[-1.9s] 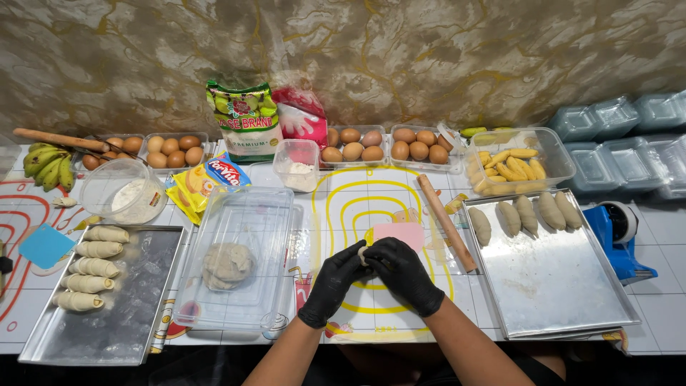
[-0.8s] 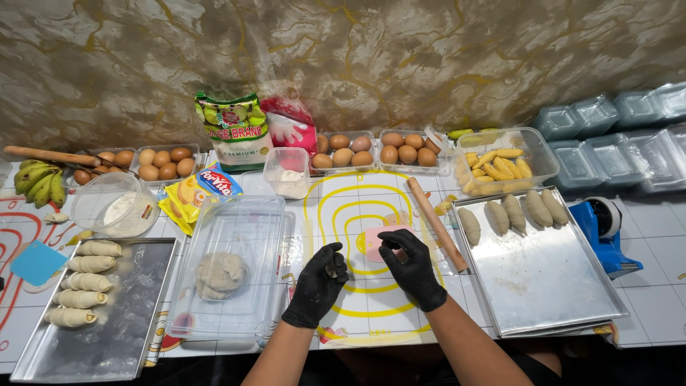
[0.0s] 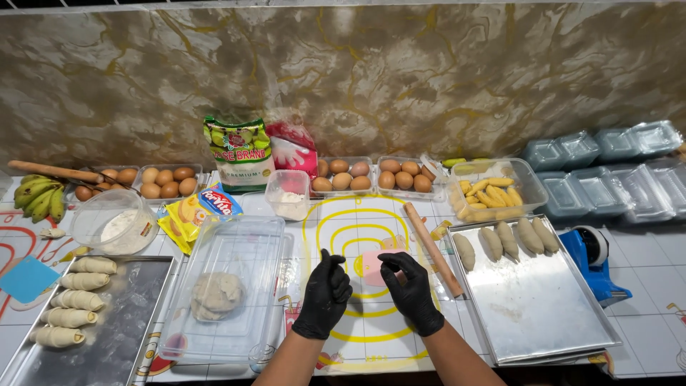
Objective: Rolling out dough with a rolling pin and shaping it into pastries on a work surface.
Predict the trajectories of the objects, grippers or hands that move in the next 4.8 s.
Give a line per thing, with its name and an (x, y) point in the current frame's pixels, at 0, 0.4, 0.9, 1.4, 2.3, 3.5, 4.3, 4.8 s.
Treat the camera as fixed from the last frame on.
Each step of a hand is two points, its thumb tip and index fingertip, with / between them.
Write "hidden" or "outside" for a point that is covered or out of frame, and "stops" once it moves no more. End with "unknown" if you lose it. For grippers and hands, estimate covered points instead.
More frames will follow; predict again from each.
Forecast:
small piece of dough: (339, 279) (343, 273) (354, 261) (358, 265) (352, 267) (367, 268) hidden hidden
pink dough scraper: (381, 267) (381, 267) (382, 271) (395, 269) (368, 253) (388, 246) (448, 222) (446, 235)
left hand: (322, 252)/(342, 260) (340, 257)/(345, 251) (361, 270)/(352, 250) (364, 276)/(355, 256) (354, 273)/(353, 253) (369, 286)/(366, 262) (383, 298)/(372, 266) (383, 301)/(371, 264)
right hand: (382, 266)/(379, 257) (381, 266)/(379, 256) (387, 291)/(397, 254) (393, 275)/(407, 251) (370, 266)/(378, 242) (385, 257)/(382, 254) (454, 233)/(468, 210) (429, 264)/(435, 248)

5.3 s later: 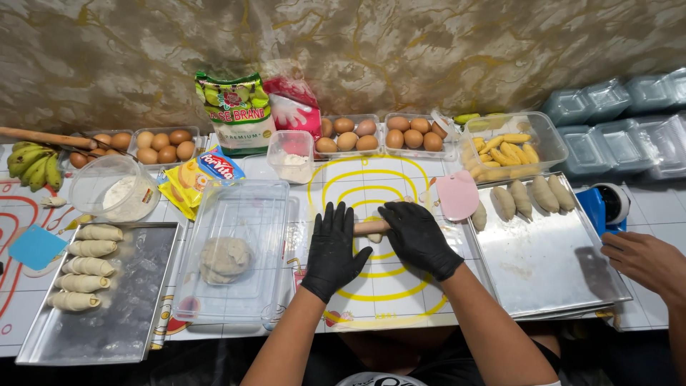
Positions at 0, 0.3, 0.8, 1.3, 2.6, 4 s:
wooden rolling pin: (375, 227) (371, 241) (371, 230) (368, 224) (369, 228) (368, 244)
left hand: (371, 249)/(351, 210) (370, 286)/(351, 235) (375, 262)/(349, 211) (373, 248)/(345, 198) (373, 255)/(347, 207) (365, 281)/(345, 236)
right hand: (386, 229)/(379, 210) (394, 258)/(383, 226) (388, 246)/(383, 207) (382, 225)/(382, 194) (384, 237)/(385, 200) (381, 263)/(386, 223)

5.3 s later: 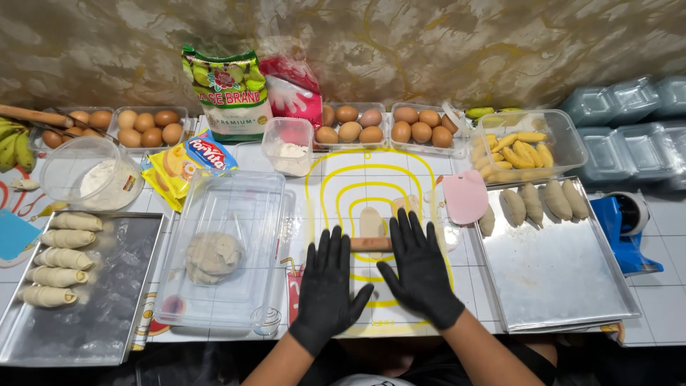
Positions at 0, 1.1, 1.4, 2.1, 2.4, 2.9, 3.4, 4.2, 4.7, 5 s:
wooden rolling pin: (372, 244) (370, 213) (372, 246) (374, 237) (374, 205) (375, 199) (377, 189) (388, 185) (370, 208) (372, 225)
left hand: (373, 286)/(348, 236) (377, 216)/(342, 184) (374, 292)/(348, 243) (374, 273)/(351, 228) (379, 210)/(347, 167) (365, 191)/(355, 175) (367, 184)/(359, 178) (397, 308)/(381, 260) (363, 213)/(346, 181) (359, 265)/(346, 215)
right hand: (377, 263)/(390, 219) (372, 195)/(389, 165) (381, 276)/(393, 230) (379, 258)/(393, 214) (383, 180)/(391, 154) (385, 177)/(391, 158) (387, 159)/(390, 156) (401, 196)/(395, 182) (385, 200)/(391, 180) (386, 235)/(392, 201)

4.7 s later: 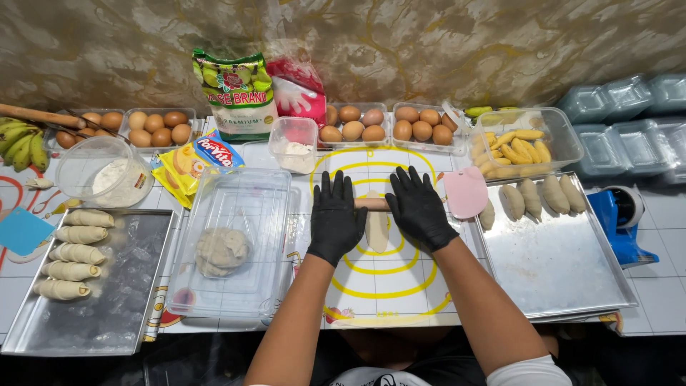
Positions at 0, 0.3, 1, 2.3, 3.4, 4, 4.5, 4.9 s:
wooden rolling pin: (373, 204) (375, 220) (375, 231) (376, 219) (379, 231) (380, 243) (383, 254) (381, 239)
left hand: (366, 209)/(349, 178) (363, 259)/(349, 210) (362, 277)/(349, 226) (368, 238)/(349, 195) (374, 262)/(352, 215) (373, 288)/(356, 235) (368, 307)/(362, 251) (373, 270)/(361, 225)
right hand: (387, 196)/(392, 177) (388, 229)/(394, 197) (393, 255)/(397, 216) (387, 223)/(393, 189) (388, 239)/(397, 204) (394, 263)/(400, 224) (398, 280)/(399, 238) (403, 243)/(395, 228)

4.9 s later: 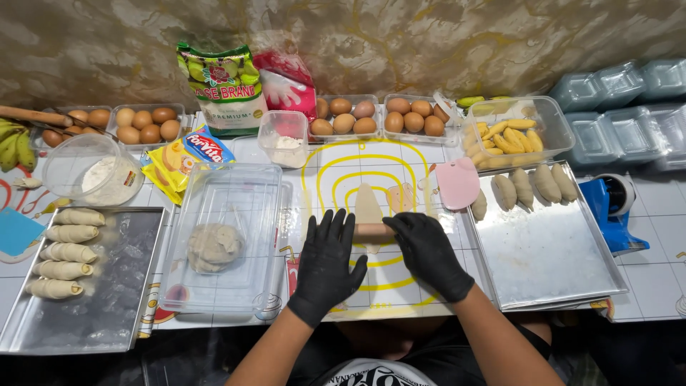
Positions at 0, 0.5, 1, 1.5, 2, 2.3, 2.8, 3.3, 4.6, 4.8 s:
wooden rolling pin: (373, 231) (367, 214) (370, 178) (372, 187) (372, 181) (372, 173) (373, 164) (368, 162) (378, 159) (368, 160)
left hand: (365, 262)/(353, 217) (370, 231)/(347, 192) (367, 155)/(349, 124) (366, 172)/(349, 139) (363, 162)/(350, 132) (363, 148)/(352, 118) (361, 144)/(354, 112) (346, 149)/(346, 128) (368, 177)/(363, 175) (374, 179)/(368, 177)
right hand: (395, 235)/(387, 220) (378, 213)/(384, 182) (371, 139)/(386, 103) (375, 155)/(392, 123) (376, 147)/(390, 115) (374, 131)/(388, 100) (381, 120)/(380, 100) (375, 170)/(370, 159) (390, 167)/(384, 154) (386, 170)/(377, 154)

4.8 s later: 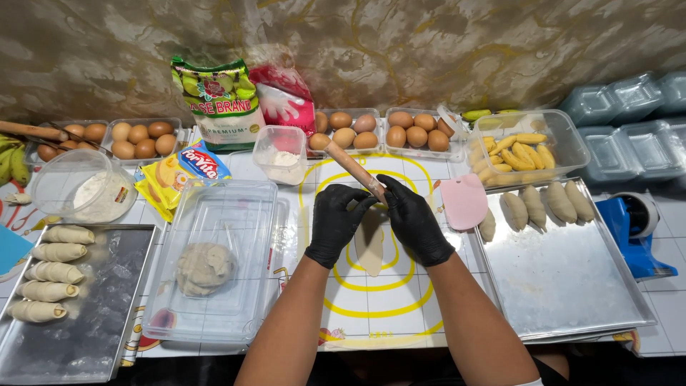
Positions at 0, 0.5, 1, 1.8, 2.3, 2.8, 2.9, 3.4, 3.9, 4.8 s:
pink dough scraper: (464, 202) (464, 202) (464, 202) (467, 184) (416, 182) (404, 188) (408, 186) (402, 189) (413, 182) (407, 185)
wooden rolling pin: (368, 180) (378, 183) (355, 177) (352, 181) (377, 187) (376, 194) (378, 194) (377, 211) (380, 211) (378, 217)
left hand: (375, 199)/(369, 197) (367, 202)/(364, 185) (363, 190)/(366, 181) (350, 192)/(365, 184) (375, 200)/(379, 201) (378, 205)/(381, 205) (380, 205)/(381, 204) (385, 219)/(382, 204) (382, 228)/(381, 204) (382, 234)/(380, 236)
right hand: (387, 191)/(378, 174) (394, 193)/(385, 176) (398, 193)/(395, 176) (459, 187)/(471, 179) (440, 178)/(438, 177) (401, 192)/(430, 167) (408, 189)/(436, 165) (399, 197)/(423, 167) (413, 189)/(437, 162) (405, 191)/(428, 167)

